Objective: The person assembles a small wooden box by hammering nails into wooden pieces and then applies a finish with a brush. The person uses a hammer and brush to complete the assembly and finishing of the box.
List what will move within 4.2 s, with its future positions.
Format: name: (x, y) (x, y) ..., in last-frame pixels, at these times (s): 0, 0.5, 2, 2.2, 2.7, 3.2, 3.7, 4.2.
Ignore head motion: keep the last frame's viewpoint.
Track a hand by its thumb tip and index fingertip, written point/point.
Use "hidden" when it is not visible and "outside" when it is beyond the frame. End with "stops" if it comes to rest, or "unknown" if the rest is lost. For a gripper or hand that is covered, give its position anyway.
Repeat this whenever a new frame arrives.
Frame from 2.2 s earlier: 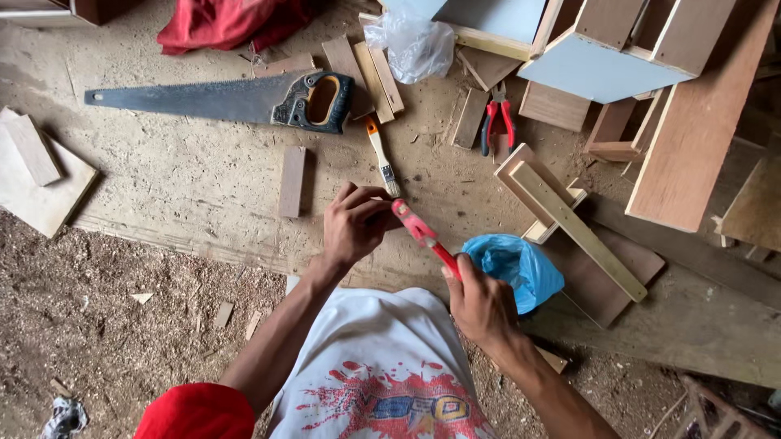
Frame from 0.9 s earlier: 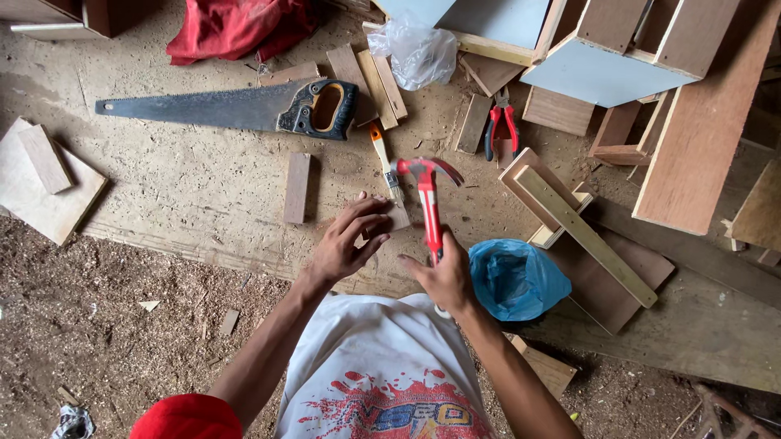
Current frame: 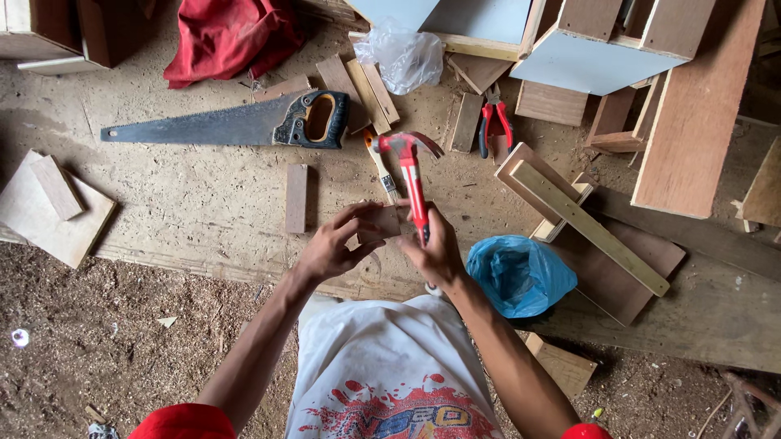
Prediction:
red claw hammer: (416, 195) (420, 218) (435, 270) (409, 277) (413, 269) (425, 267) (451, 261) (477, 268)
small wooden box: (377, 227) (376, 233) (365, 237) (368, 235) (358, 235) (358, 228) (370, 239) (376, 229)
left hand: (379, 246)/(377, 231) (378, 254)/(376, 236) (381, 256)/(363, 201) (381, 250)/(362, 196) (381, 258)/(365, 208) (383, 259)/(368, 204) (381, 259)/(390, 222) (387, 249)/(398, 210)
right hand: (401, 240)/(407, 210) (396, 261)/(419, 241) (433, 289)/(442, 287) (424, 300)/(432, 296) (427, 303)/(440, 301) (424, 305)/(437, 302) (452, 294)/(467, 295) (465, 293)/(473, 281)

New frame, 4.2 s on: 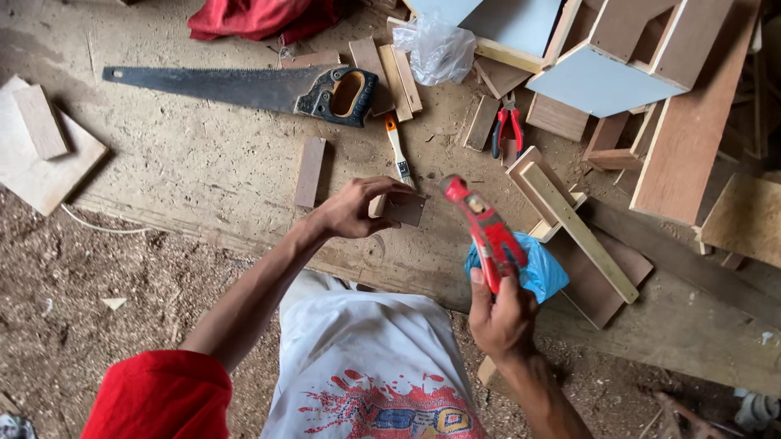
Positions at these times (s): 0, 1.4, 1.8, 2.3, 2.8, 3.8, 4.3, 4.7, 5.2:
red claw hammer: (486, 250) (446, 256) (478, 251) (451, 246) (452, 245) (484, 216) (510, 223) (469, 239) (488, 229)
small wooden box: (389, 209) (389, 205) (395, 204) (391, 203) (366, 211) (411, 188) (416, 197) (414, 202) (416, 191)
small wooden end panel with nails: (404, 209) (402, 207) (409, 205) (405, 207) (376, 264) hidden hidden hidden hidden
left hand: (396, 230)/(414, 193) (399, 220)/(415, 188) (399, 220)/(414, 190) (396, 218)/(413, 188) (338, 148)/(357, 137) (419, 208)/(408, 170) (412, 209)/(416, 178) stops
right hand: (473, 272)/(479, 263) (444, 275)/(455, 280) (462, 268)/(469, 266) (454, 259)/(462, 265) (446, 256)/(452, 259) (481, 235)/(476, 245) (485, 245)/(488, 248) (467, 260)/(475, 264) (465, 252)/(474, 256)

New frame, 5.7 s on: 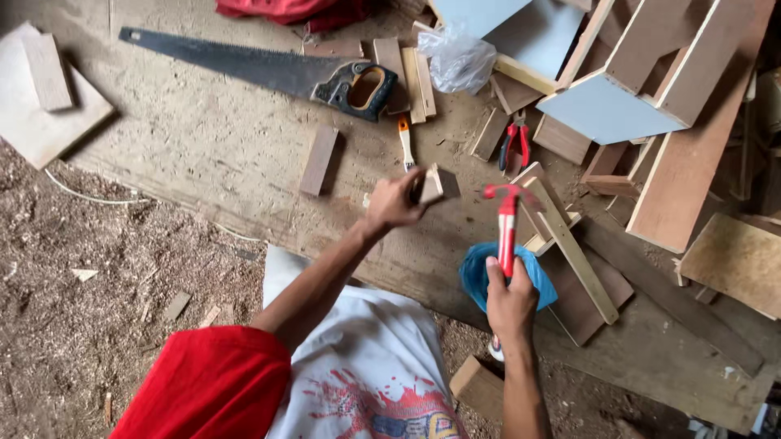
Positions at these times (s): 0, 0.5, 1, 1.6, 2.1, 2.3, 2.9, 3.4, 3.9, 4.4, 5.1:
red claw hammer: (506, 244) (484, 263) (460, 246) (454, 226) (485, 231) (502, 219) (500, 255) (485, 239) (451, 214) stops
small wooden box: (427, 187) (399, 207) (389, 200) (403, 201) (425, 199) (426, 205) (397, 199) (356, 196) (327, 194) (348, 211) (373, 217)
small wooden end panel with nails: hidden hidden hidden hidden hidden hidden hidden (381, 239) (384, 219) (411, 217) (433, 231)
left hand: (429, 203)/(421, 176) (396, 187)/(391, 148) (391, 217)/(374, 179) (391, 219)/(391, 191) (411, 215)/(412, 190) (413, 221)/(414, 189) (400, 184)/(381, 173) (351, 196)/(328, 185) (316, 183)/(326, 186) (337, 190)/(357, 200) (354, 197)/(378, 224)
right hand: (486, 262)/(492, 271) (463, 270)/(468, 281) (450, 257)/(457, 262) (467, 256)/(478, 264) (467, 259)/(477, 261) (478, 239)/(489, 248) (468, 260)/(471, 269) (463, 253)/(476, 242) (390, 233)/(391, 202) (408, 240)/(419, 205) (441, 259)/(434, 210)

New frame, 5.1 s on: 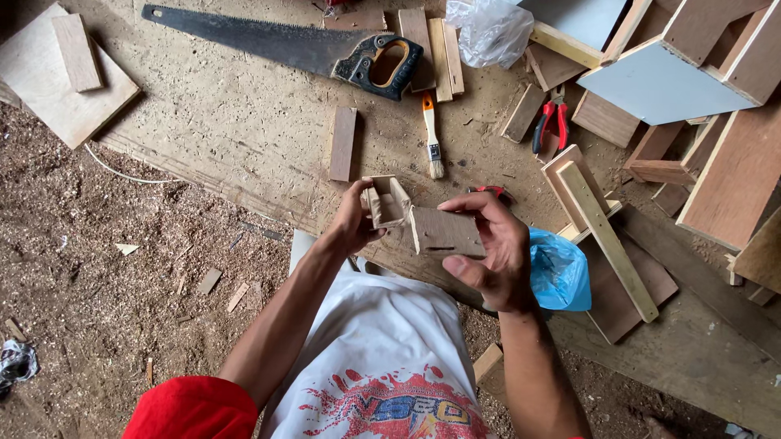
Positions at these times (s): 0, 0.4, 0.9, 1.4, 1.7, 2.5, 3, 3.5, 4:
red claw hammer: (491, 198) (491, 198) (491, 198) (491, 198) (491, 198) (491, 198) (491, 198) (485, 236) (471, 226)
small wooden end panel with nails: (447, 232) (432, 208) (404, 196) (401, 195) (400, 190) (393, 189) (394, 187) (396, 188) (394, 194)
left hand: (367, 181)/(391, 209) (365, 174)/(391, 198) (359, 187)/(365, 165) (390, 201)/(383, 171) (393, 203)/(388, 173) (384, 197)/(390, 171) (386, 197)/(392, 170) (387, 193)/(391, 178) (381, 195)/(376, 178)
right hand: (453, 264)/(450, 207) (439, 216)/(423, 205) (416, 203)/(414, 219) (411, 203)/(417, 231) (410, 200)/(424, 192) (415, 180)/(414, 172) (415, 180)/(413, 171) (486, 264)/(504, 252) (473, 259)/(481, 256)

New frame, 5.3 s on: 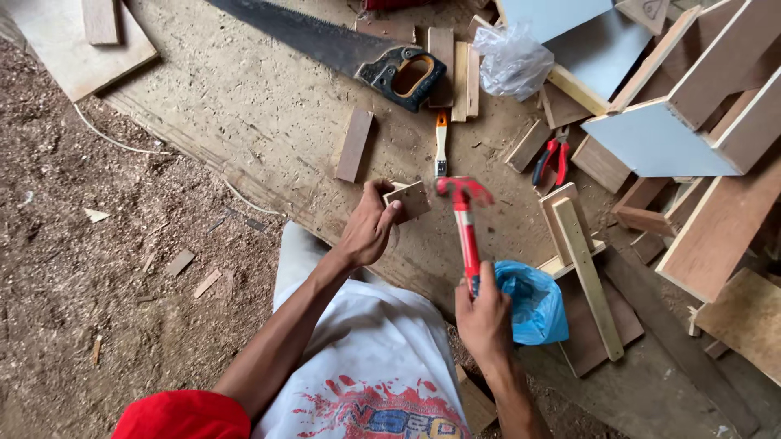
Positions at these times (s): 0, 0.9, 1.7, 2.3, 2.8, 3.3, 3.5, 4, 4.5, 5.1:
red claw hammer: (469, 244) (467, 241) (448, 247) (446, 248) (468, 248) (464, 242) (441, 255) (456, 249) (483, 231) (444, 193)
small wooden box: (398, 205) (401, 203) (405, 199) (403, 199) (403, 197) (403, 199) (404, 201) (348, 177) (402, 211) (390, 204)
small wooden end panel with nails: (409, 201) (417, 197) (418, 194) (414, 193) (417, 191) (417, 193) (417, 194) (380, 211) (443, 247) (401, 214)
left hand: (396, 198)/(388, 182) (412, 214)/(391, 185) (416, 217)/(392, 191) (412, 213)/(394, 189) (415, 219)/(395, 191) (416, 218)/(391, 192) (416, 229)/(396, 185) (316, 151)/(352, 155) (389, 190)/(382, 194) (368, 191)/(355, 217)
right hand: (460, 278)/(471, 274) (461, 279)/(470, 277) (462, 279)/(469, 272) (453, 279)/(463, 274) (466, 282)/(478, 270) (462, 281)/(475, 273) (457, 286)/(467, 267) (451, 276)/(458, 274) (425, 274)/(458, 236) (401, 223)/(434, 212)

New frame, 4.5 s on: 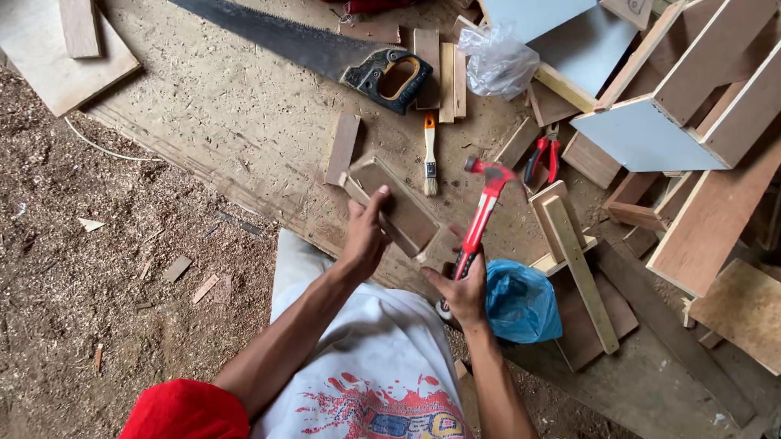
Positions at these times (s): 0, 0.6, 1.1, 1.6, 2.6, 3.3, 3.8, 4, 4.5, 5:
red claw hammer: (476, 229) (437, 193) (461, 221) (424, 241) (460, 243) (421, 215) (457, 229) (460, 242) (435, 240) (464, 237)
small wooden box: (397, 212) (384, 206) (381, 188) (381, 194) (398, 212) (385, 194) (385, 192) (386, 193) (384, 195) (379, 202)
small wooden end panel with nails: (438, 246) (396, 215) hidden hidden hidden hidden hidden hidden hidden hidden
left hand: (383, 192)/(376, 195) (362, 193)/(351, 220) (384, 209)/(377, 169) (381, 212)/(374, 170) (376, 192)/(387, 198) (399, 222)/(379, 170) (385, 211)/(379, 171) (385, 212)/(382, 173) (389, 212)/(382, 173) (351, 188)/(343, 155)
right hand: (421, 274)/(452, 235) (396, 224)/(427, 212) (434, 241)/(451, 235) (430, 265)/(443, 254) (451, 274)/(457, 280) (414, 237)/(428, 242) (451, 260)/(464, 267) (443, 267)/(453, 272) (433, 268)/(446, 270) (451, 268)/(460, 278)

